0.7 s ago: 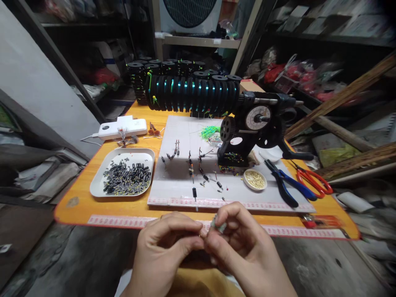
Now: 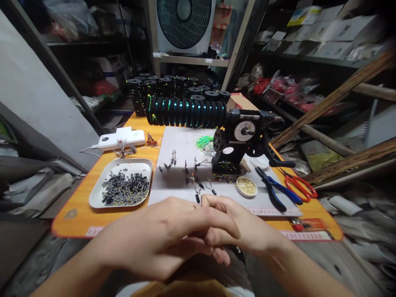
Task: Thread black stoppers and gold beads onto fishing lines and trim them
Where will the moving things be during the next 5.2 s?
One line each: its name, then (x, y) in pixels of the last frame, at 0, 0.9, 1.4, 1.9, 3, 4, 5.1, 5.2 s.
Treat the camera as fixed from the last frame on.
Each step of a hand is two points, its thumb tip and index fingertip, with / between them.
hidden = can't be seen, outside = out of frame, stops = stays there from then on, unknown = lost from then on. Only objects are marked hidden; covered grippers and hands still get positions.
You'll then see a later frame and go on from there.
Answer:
thin fishing line with stoppers and beads: (206, 231) (197, 214) (222, 214) (211, 201) (197, 203) (197, 204) (194, 206) (191, 199)
left hand: (208, 254)/(237, 250) (185, 206)/(180, 174) (203, 224)/(224, 209) (201, 206)/(216, 202) (184, 205)/(192, 208) (188, 207)/(193, 210) (182, 211)/(194, 208) (182, 203)/(190, 207)
right hand: (205, 240)/(210, 222) (212, 222)/(209, 221) (229, 220)/(229, 222) (223, 207)/(223, 206) (214, 212)/(202, 204) (208, 209)/(209, 197) (202, 208)/(198, 216) (199, 203)/(193, 211)

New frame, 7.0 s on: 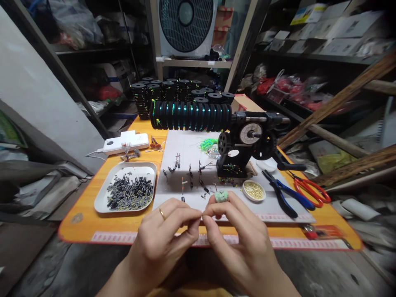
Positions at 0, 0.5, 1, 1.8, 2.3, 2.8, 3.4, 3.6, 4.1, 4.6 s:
thin fishing line with stoppers and beads: (202, 216) (197, 220) (196, 225) (196, 220) (194, 213) (183, 213) (165, 214) (166, 213) (168, 212) (170, 212)
left hand: (195, 219)/(204, 221) (188, 222)/(193, 227) (193, 224)/(195, 233) (192, 222)/(194, 227) (180, 215)/(187, 214) (170, 211)/(175, 215) (152, 210)/(156, 214) (153, 210)/(156, 214) stops
right hand: (211, 217)/(206, 224) (203, 219)/(201, 230) (196, 223)/(195, 233) (209, 223)/(199, 222) (208, 215)/(203, 218) (197, 214)/(193, 219) (178, 215)/(173, 215) (178, 215)/(173, 215) (182, 215)/(177, 215) (188, 215)/(184, 215)

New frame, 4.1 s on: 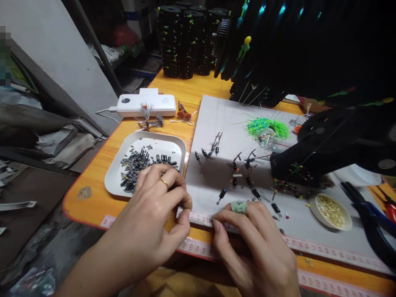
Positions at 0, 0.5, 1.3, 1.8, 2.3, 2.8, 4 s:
thin fishing line with stoppers and beads: (202, 215) (205, 215) (205, 216) (206, 215) (208, 221) (224, 275) outside
left hand: (182, 206)/(187, 214) (183, 205)/(188, 214) (182, 206)/(185, 213) (181, 207)/(186, 214) (181, 213)/(188, 224) (176, 263)/(195, 284) (357, 286)/(301, 277)
right hand: (221, 222)/(217, 225) (229, 224)/(226, 225) (227, 222)/(225, 222) (229, 223)/(226, 223) (233, 229)/(230, 230) (263, 283)/outside unknown

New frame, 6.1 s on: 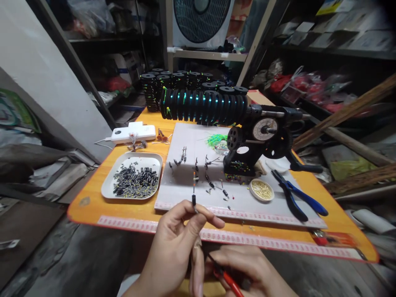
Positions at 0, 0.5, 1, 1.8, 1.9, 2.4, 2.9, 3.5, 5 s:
thin fishing line with stoppers and beads: (198, 223) (194, 217) (194, 219) (189, 215) (191, 213) (190, 213) (190, 211) (191, 214) (195, 229)
left hand: (203, 210)/(211, 222) (199, 205)/(208, 218) (202, 209)/(208, 223) (191, 230)/(186, 228) (187, 233)/(173, 232) (181, 234)/(169, 244) (182, 233)/(169, 242) (182, 239)/(172, 244) (192, 242)/(195, 272)

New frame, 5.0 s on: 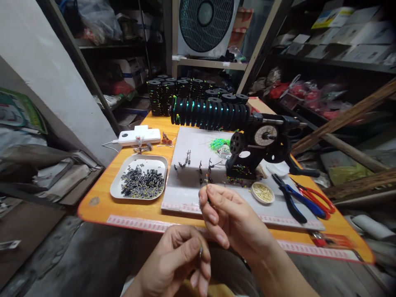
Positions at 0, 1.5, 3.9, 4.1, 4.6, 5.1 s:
thin fishing line with stoppers and beads: (204, 226) (201, 194) (179, 223) (182, 240) (185, 250) (185, 254)
left hand: (201, 238)/(203, 267) (191, 179)/(192, 195) (169, 217)/(166, 218) (181, 238)/(179, 244) (181, 250)/(183, 252) (181, 255)/(183, 257)
right hand: (206, 186)/(203, 203) (214, 203)/(207, 196) (189, 235)/(192, 248) (189, 245)/(193, 259) (194, 262)/(198, 276) (193, 262)/(200, 276)

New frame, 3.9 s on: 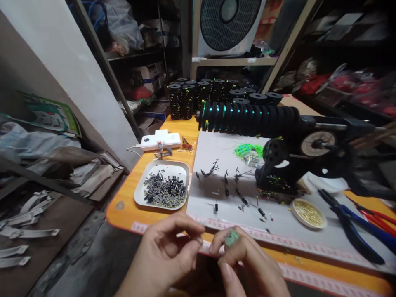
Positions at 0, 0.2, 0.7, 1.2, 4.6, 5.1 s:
thin fishing line with stoppers and beads: (209, 246) (215, 269) (221, 285) (221, 289) hidden hidden
left hand: (199, 238)/(195, 238) (217, 270)/(212, 274) (218, 287)/(217, 284) (218, 292)/(217, 291) unknown
right hand: (222, 262)/(227, 281) (223, 276)/outside outside outside (321, 208)/(311, 210) (323, 211)/(316, 215)

